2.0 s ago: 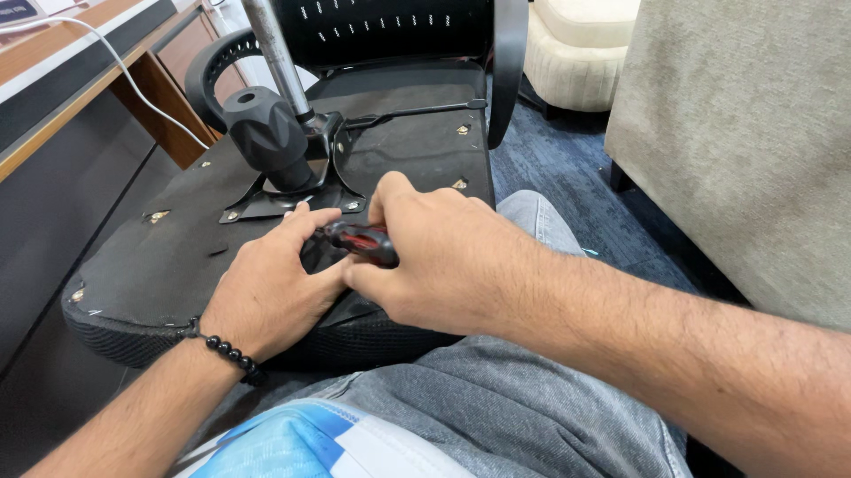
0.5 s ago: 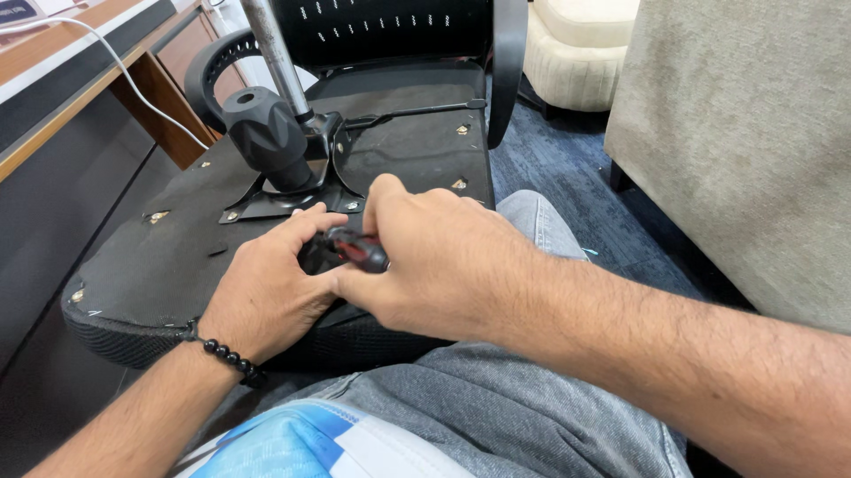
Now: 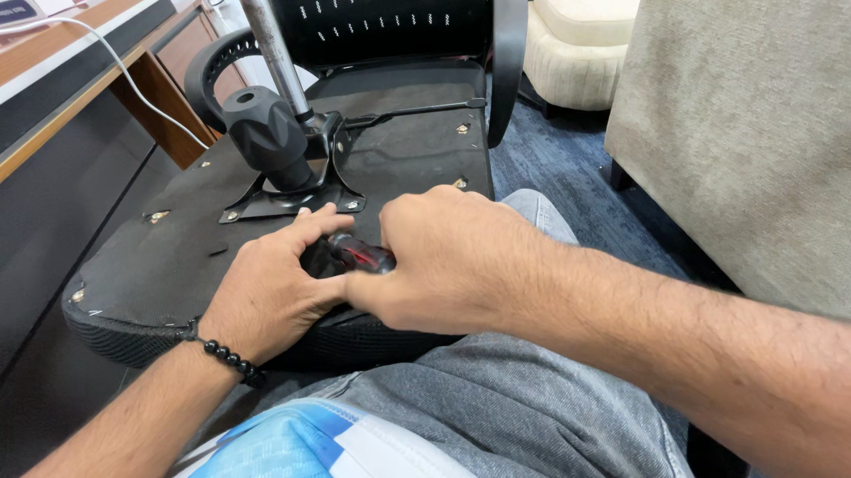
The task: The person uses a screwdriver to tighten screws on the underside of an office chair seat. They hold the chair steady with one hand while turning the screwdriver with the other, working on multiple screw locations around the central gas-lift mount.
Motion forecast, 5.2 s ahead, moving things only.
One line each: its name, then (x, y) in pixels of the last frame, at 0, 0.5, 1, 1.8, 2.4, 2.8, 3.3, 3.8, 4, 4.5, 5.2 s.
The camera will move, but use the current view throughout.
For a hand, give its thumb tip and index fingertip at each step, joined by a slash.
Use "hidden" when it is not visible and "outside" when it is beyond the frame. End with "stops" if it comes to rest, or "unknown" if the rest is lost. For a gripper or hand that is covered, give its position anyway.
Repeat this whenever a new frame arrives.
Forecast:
black and red screwdriver: (351, 252) (341, 258) (338, 260) (328, 263) (328, 268) (313, 287) (324, 284) (325, 286) (324, 284) (323, 284) (316, 272)
left hand: (375, 284)/(353, 223) (363, 274)/(345, 208) (368, 275)/(354, 214) (358, 274)/(350, 223) (348, 281)/(333, 232) (358, 277)/(333, 224) (350, 281)/(343, 211) (338, 283)/(343, 214) (341, 280)/(340, 219) (341, 277)/(342, 217) (341, 281)/(333, 256)
right hand: (368, 283)/(443, 295) (328, 308)/(375, 243) (299, 311)/(345, 243) (302, 322)/(362, 270) (317, 340)/(358, 261) (297, 336)/(322, 274) (319, 344)/(289, 274) (304, 362)/(295, 260) (337, 330)/(303, 265) (341, 327)/(288, 268) (321, 325)/(351, 260)

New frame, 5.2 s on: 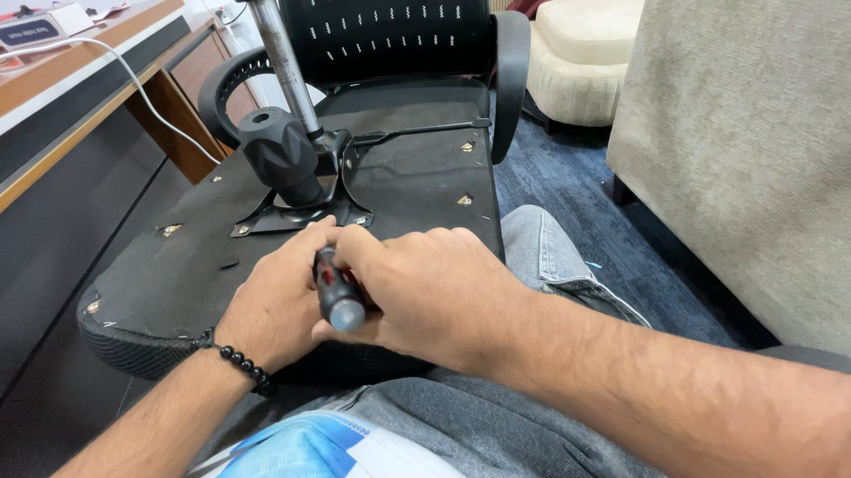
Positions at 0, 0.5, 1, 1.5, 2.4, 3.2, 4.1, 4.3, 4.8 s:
black and red screwdriver: (335, 279) (351, 270) (348, 268) (332, 297) (336, 286) (339, 288) (340, 285) (337, 293) (338, 293)
left hand: (355, 288)/(348, 264) (369, 281)/(361, 238) (362, 283)/(352, 249) (353, 292)/(352, 239) (353, 291)/(356, 232) (343, 277)/(360, 230) (355, 276)/(340, 223) (357, 295)/(359, 233) (353, 280)/(362, 230)
right hand: (339, 329)/(367, 268) (326, 314)/(377, 272) (319, 309)/(373, 260) (345, 326)/(310, 261) (344, 322)/(313, 261) (350, 320)/(332, 264) (337, 331)/(355, 266) (359, 330)/(317, 272) (361, 325)/(337, 277)

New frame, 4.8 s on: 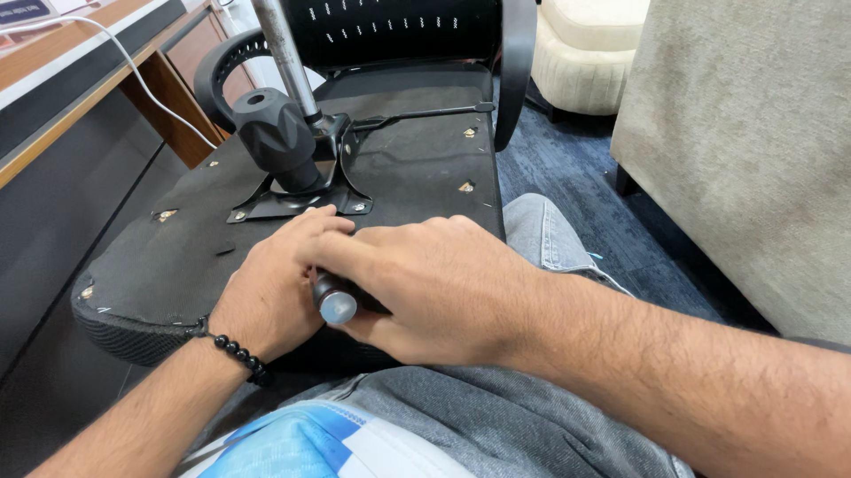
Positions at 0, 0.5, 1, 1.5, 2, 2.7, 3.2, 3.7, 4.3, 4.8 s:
left hand: (347, 271)/(356, 220) (347, 268)/(334, 213) (351, 270)/(337, 223) (347, 273)/(342, 259) (355, 275)/(343, 228) (364, 251)/(346, 234) (362, 277)/(350, 219) (348, 285)/(350, 223) (346, 272)/(345, 230) (355, 285)/(353, 224)
right hand: (354, 318)/(329, 268) (334, 329)/(345, 262) (334, 328)/(349, 259) (329, 328)/(358, 260) (319, 342)/(328, 261) (324, 333)/(303, 265) (300, 339)/(334, 269) (336, 318)/(324, 259) (336, 321)/(340, 264) (342, 322)/(340, 260)

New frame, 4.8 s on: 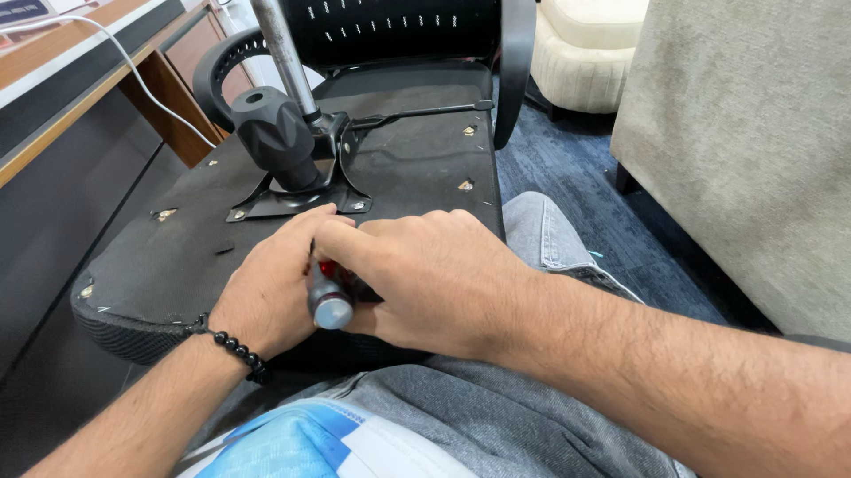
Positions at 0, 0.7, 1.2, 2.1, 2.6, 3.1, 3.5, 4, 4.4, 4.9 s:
black and red screwdriver: (327, 281) (330, 283) (337, 262) (340, 281) (339, 283) (335, 272) (335, 282) (318, 292) (306, 302) (303, 276)
left hand: (352, 284)/(351, 223) (349, 289)/(345, 222) (363, 261)/(355, 232) (344, 279)/(352, 221) (341, 277)/(357, 216) (342, 270)/(348, 237) (360, 284)/(353, 220) (368, 278)/(357, 228) (357, 301)/(362, 215) (359, 266)/(349, 249)
right hand: (339, 321)/(337, 259) (341, 322)/(301, 274) (317, 304)/(354, 244) (341, 329)/(300, 265) (329, 368)/(316, 274) (328, 326)/(351, 274) (341, 342)/(315, 284) (314, 364)/(304, 288) (331, 338)/(282, 282) (316, 311)/(292, 244)

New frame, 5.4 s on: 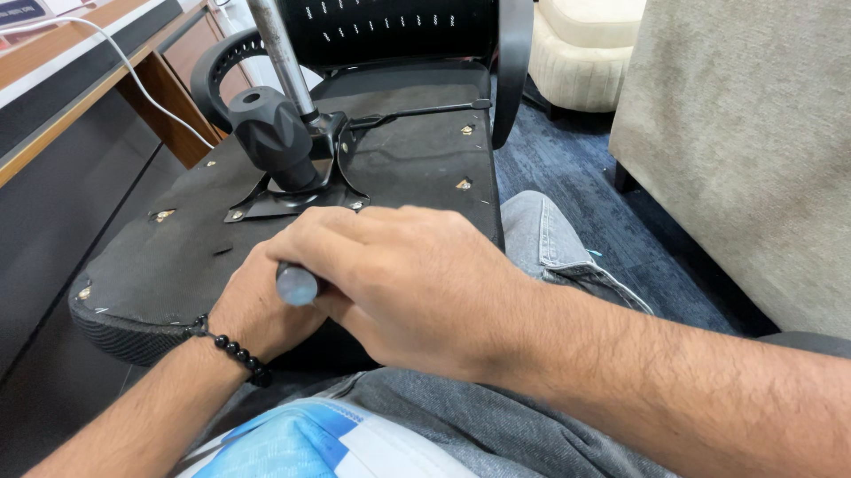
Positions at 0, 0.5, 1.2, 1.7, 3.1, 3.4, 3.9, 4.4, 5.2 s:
black and red screwdriver: (299, 281) (330, 256) (345, 244) (357, 227) (360, 276) (353, 276) (357, 279) stops
left hand: (346, 285)/(343, 265) (346, 259)/(340, 275) (364, 262)/(357, 226) (367, 252)/(355, 208) (359, 283)/(349, 215) (358, 278)/(345, 214) (370, 273)/(353, 215) stops
right hand: (308, 306)/(274, 261) (321, 282)/(295, 235) (300, 268)/(385, 238) (349, 248)/(406, 307) (344, 249)/(342, 290) (366, 256)/(332, 292) (358, 253)/(334, 297) (350, 252)/(325, 309) (328, 257)/(335, 300)

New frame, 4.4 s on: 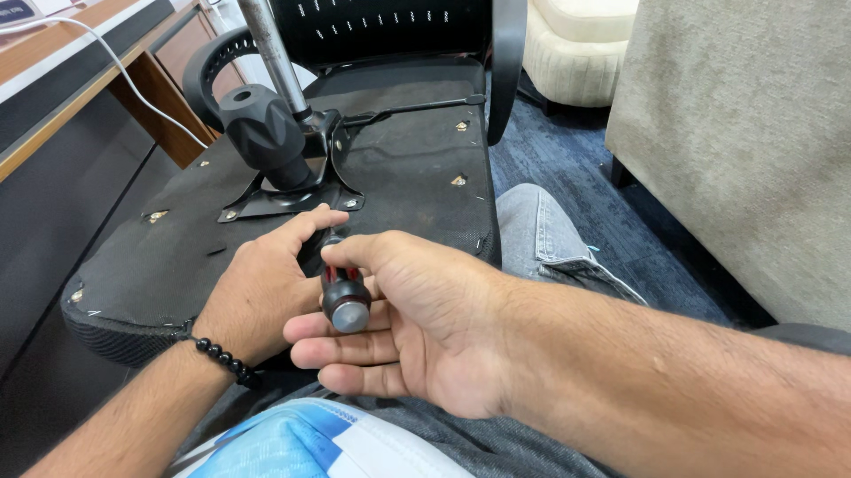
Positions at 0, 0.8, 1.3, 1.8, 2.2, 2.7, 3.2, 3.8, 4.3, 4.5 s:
black and red screwdriver: (342, 283) (342, 283) (345, 286) (344, 287) (334, 291) (335, 284) (331, 294) (310, 301) (317, 303) (301, 305)
left hand: (359, 273)/(343, 219) (359, 274)/(345, 214) (357, 273)/(344, 220) (359, 277)/(344, 219) (354, 282)/(342, 223) (346, 281)/(340, 230) (349, 274)/(351, 220) (351, 271)/(335, 236) (348, 280)/(347, 224) (356, 269)/(348, 232)
right hand: (340, 253)/(315, 311) (317, 258)/(325, 301) (310, 260)/(313, 308) (317, 262)/(319, 309) (293, 280)/(357, 336) (315, 284)/(379, 332) (318, 273)/(346, 339) (302, 266)/(338, 363) (293, 287)/(328, 344) (288, 273)/(300, 337)

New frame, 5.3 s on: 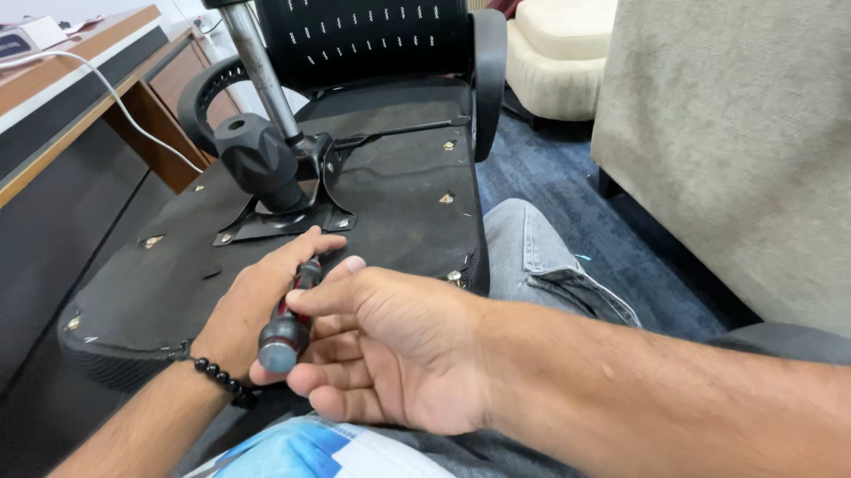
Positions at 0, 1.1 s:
left hand: (320, 246)/(347, 239) (353, 281)/(334, 250)
right hand: (287, 294)/(281, 342) (283, 287)/(308, 336)

